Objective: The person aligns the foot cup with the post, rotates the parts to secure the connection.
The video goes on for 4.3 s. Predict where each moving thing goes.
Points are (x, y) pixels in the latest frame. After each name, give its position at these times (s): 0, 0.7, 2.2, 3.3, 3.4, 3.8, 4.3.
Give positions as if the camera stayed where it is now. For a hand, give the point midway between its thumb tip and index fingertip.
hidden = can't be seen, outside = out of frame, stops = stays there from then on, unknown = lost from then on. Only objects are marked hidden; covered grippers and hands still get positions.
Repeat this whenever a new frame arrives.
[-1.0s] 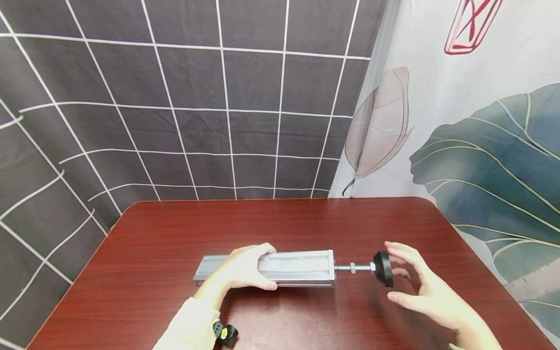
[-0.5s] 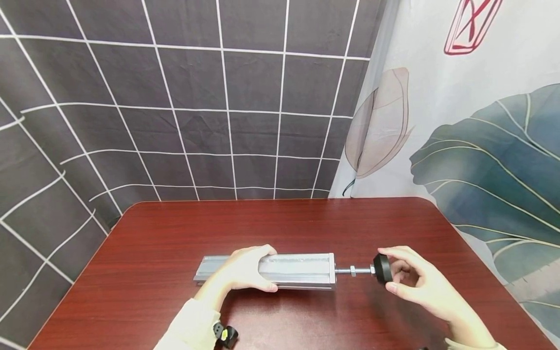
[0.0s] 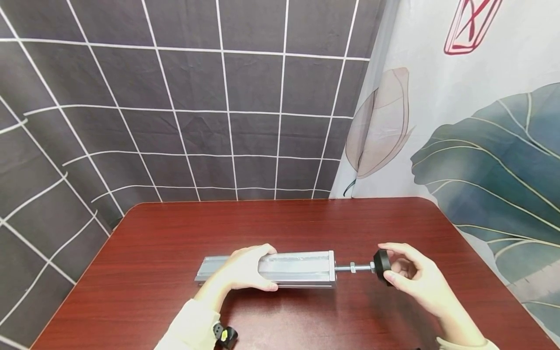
right hand: (388, 261) (387, 259) (389, 261) (390, 269) (389, 268) (395, 274) (392, 274)

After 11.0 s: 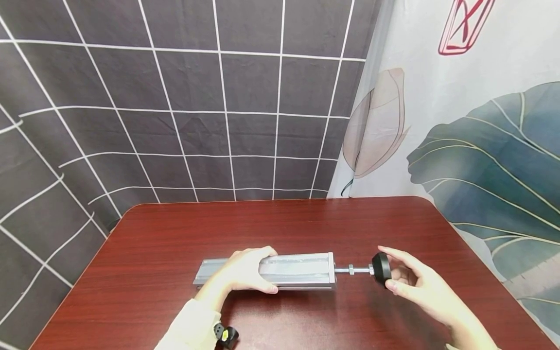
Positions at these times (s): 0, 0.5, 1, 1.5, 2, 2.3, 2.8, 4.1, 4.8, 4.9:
right hand: (389, 267) (389, 279) (389, 268) (391, 270) (389, 278) (389, 272) (389, 265) (384, 265) (389, 279) (387, 277)

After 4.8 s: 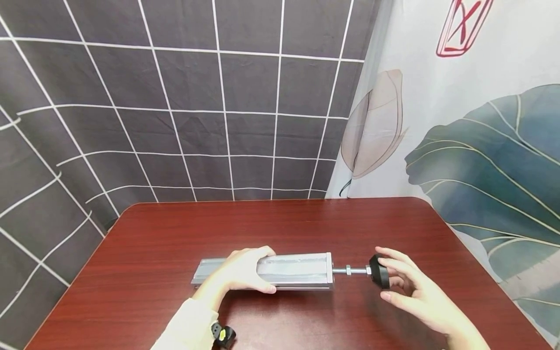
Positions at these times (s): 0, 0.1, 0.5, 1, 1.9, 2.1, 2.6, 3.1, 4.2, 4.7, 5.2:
right hand: (386, 279) (385, 276) (385, 265) (382, 259) (388, 271) (386, 279) (385, 270) (385, 263) (385, 268) (385, 265) (387, 282)

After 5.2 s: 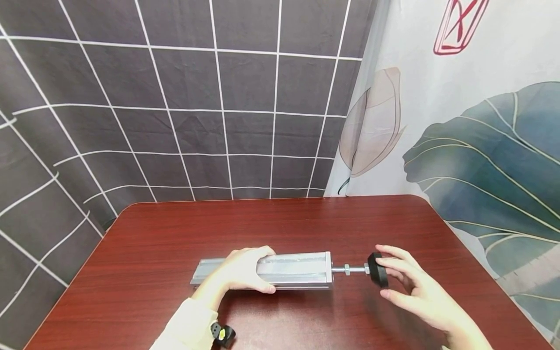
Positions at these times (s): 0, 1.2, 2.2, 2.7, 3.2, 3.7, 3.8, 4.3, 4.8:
right hand: (386, 279) (386, 280) (385, 266) (386, 278) (385, 267) (386, 279) (384, 278) (383, 265) (389, 270)

